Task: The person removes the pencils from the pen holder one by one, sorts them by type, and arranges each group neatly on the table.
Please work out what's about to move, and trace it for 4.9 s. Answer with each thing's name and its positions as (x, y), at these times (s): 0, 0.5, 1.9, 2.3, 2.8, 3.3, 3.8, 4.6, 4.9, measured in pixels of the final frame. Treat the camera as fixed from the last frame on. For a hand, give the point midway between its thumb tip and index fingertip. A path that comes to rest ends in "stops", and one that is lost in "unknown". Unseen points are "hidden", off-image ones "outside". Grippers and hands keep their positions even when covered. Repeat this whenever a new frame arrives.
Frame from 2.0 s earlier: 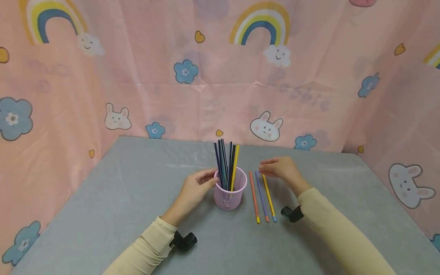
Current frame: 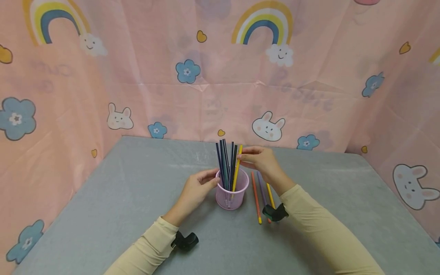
yellow pencil with blue eraser: (237, 170) (241, 165) (268, 151) (274, 157) (279, 163) (281, 171) (283, 180) (282, 189) (282, 191)
right hand: (245, 153) (249, 145) (278, 130) (282, 135) (286, 140) (286, 148) (286, 156) (284, 165) (283, 169)

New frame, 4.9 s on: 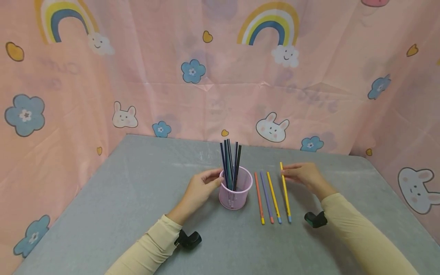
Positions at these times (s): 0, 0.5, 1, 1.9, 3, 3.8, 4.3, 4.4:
right hand: (286, 170) (284, 175) (283, 178) (285, 168) (258, 158) (246, 154) stops

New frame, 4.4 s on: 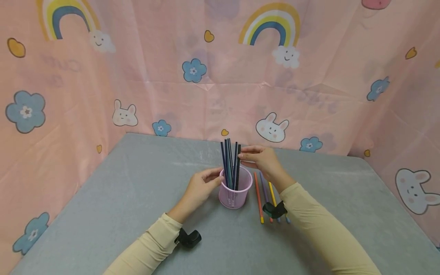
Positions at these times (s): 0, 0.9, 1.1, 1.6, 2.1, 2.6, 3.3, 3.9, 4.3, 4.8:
black pencil: (238, 169) (246, 163) (248, 162) (253, 157) (265, 152) (278, 161) (287, 180) (290, 187) (291, 191) (289, 195)
right hand: (245, 153) (255, 142) (257, 141) (264, 133) (276, 129) (285, 139) (291, 154) (293, 163) (292, 167) (289, 174)

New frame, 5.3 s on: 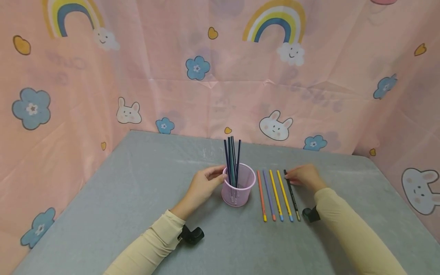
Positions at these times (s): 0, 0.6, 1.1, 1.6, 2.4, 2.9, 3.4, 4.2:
black pencil: (292, 196) (292, 182) stops
left hand: (233, 171) (233, 171) (233, 171) (233, 171) (233, 171) (233, 171) (232, 159) (236, 152)
right hand: (292, 175) (291, 162) (276, 163) (266, 167) (258, 171) stops

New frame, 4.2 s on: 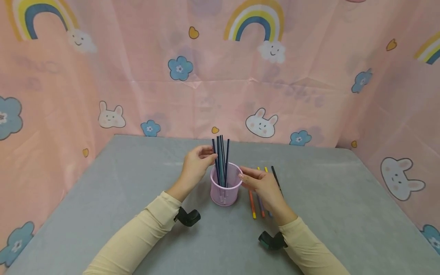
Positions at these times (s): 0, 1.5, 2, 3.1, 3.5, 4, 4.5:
navy striped pencil with white eraser: (217, 163) (210, 142) (205, 148) (200, 169) (198, 175) (197, 181) (196, 185)
left hand: (222, 151) (216, 125) (210, 128) (208, 148) (207, 154) (206, 162) (206, 166)

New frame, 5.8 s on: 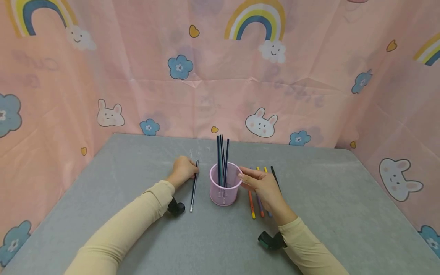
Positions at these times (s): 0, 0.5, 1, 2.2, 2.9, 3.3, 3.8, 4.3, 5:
navy striped pencil with white eraser: (219, 161) (219, 161) (219, 161) (219, 162) (220, 160) (217, 152) (211, 145) (199, 149) (191, 163)
left hand: (204, 170) (205, 160) (216, 154) (226, 150) (227, 147) (224, 137) (217, 127) (205, 130) (200, 144)

